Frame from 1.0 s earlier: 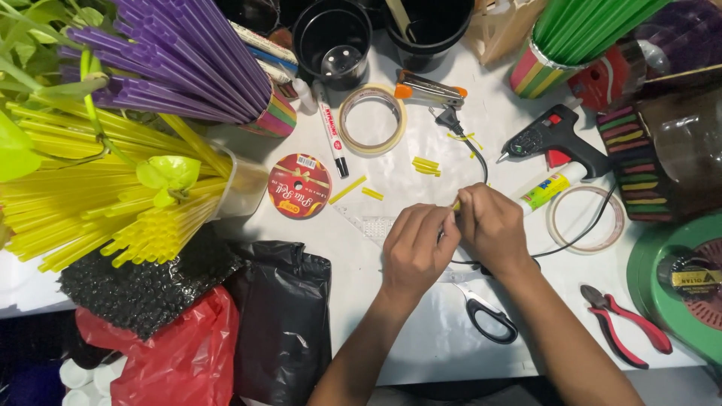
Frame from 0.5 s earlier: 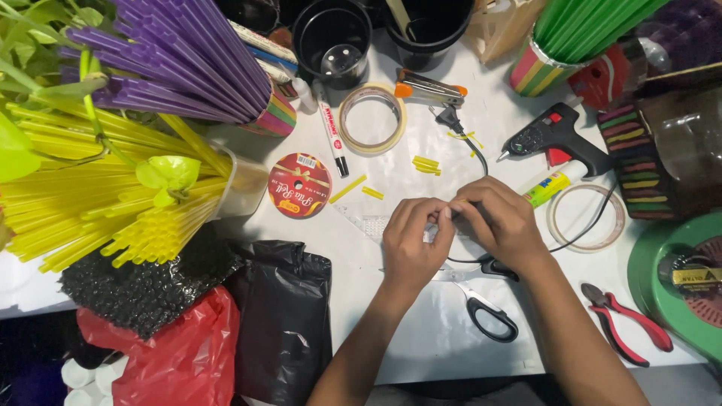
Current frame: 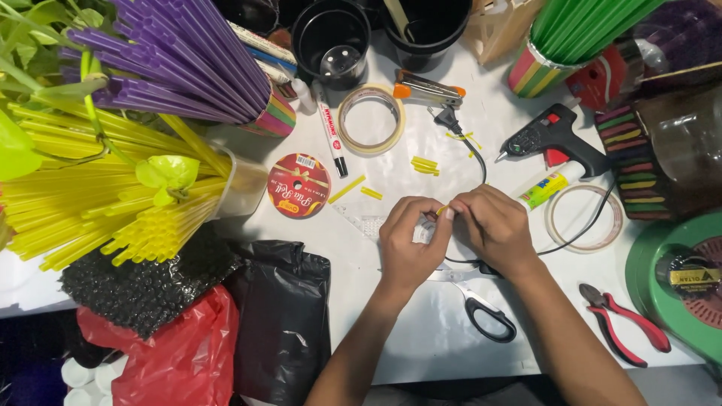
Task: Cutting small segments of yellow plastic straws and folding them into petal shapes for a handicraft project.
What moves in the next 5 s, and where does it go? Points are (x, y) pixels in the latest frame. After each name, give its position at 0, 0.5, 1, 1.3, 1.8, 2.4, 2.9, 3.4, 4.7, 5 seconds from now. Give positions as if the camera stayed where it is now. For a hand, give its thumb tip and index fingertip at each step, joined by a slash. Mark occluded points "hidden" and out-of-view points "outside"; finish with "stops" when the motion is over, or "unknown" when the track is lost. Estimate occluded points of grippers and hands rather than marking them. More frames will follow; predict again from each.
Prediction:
short yellow straw segment: (441, 211) (449, 210) (456, 209) (446, 204) (429, 195) (409, 185) (425, 192) (441, 198) stops
left hand: (445, 208)/(444, 209) (450, 213)/(453, 215) (452, 214)/(453, 212) (440, 208)/(442, 202) (440, 203)/(439, 198) (406, 193)/(408, 186) (441, 202)/(441, 198) (434, 201)/(433, 196) (437, 208)/(435, 201) (437, 207)/(436, 201)
right hand: (453, 199)/(455, 214) (453, 197)/(467, 222) (471, 185)/(471, 215) (446, 203)/(442, 197) (445, 200)/(443, 201) (447, 197)/(451, 190) (446, 201)/(445, 201) (454, 193)/(443, 192) (447, 201)/(448, 200) (451, 198)/(450, 197)

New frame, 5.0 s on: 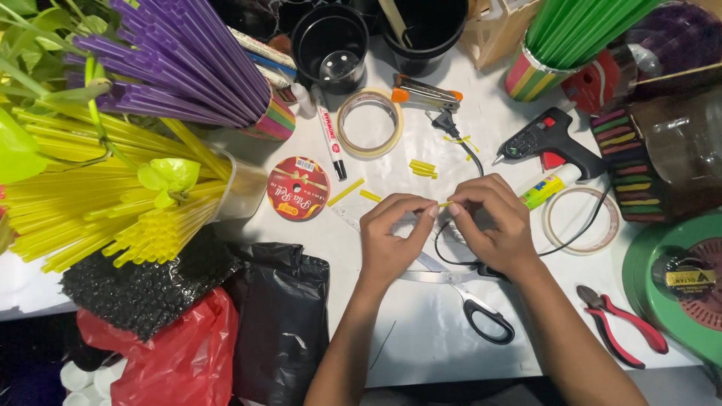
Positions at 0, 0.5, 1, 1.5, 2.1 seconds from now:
left hand: (438, 209)/(437, 203) (436, 219)/(439, 219) (437, 215)/(437, 205) (433, 207)/(431, 196) (431, 205)/(431, 202)
right hand: (451, 200)/(450, 199) (447, 211)/(447, 197) stops

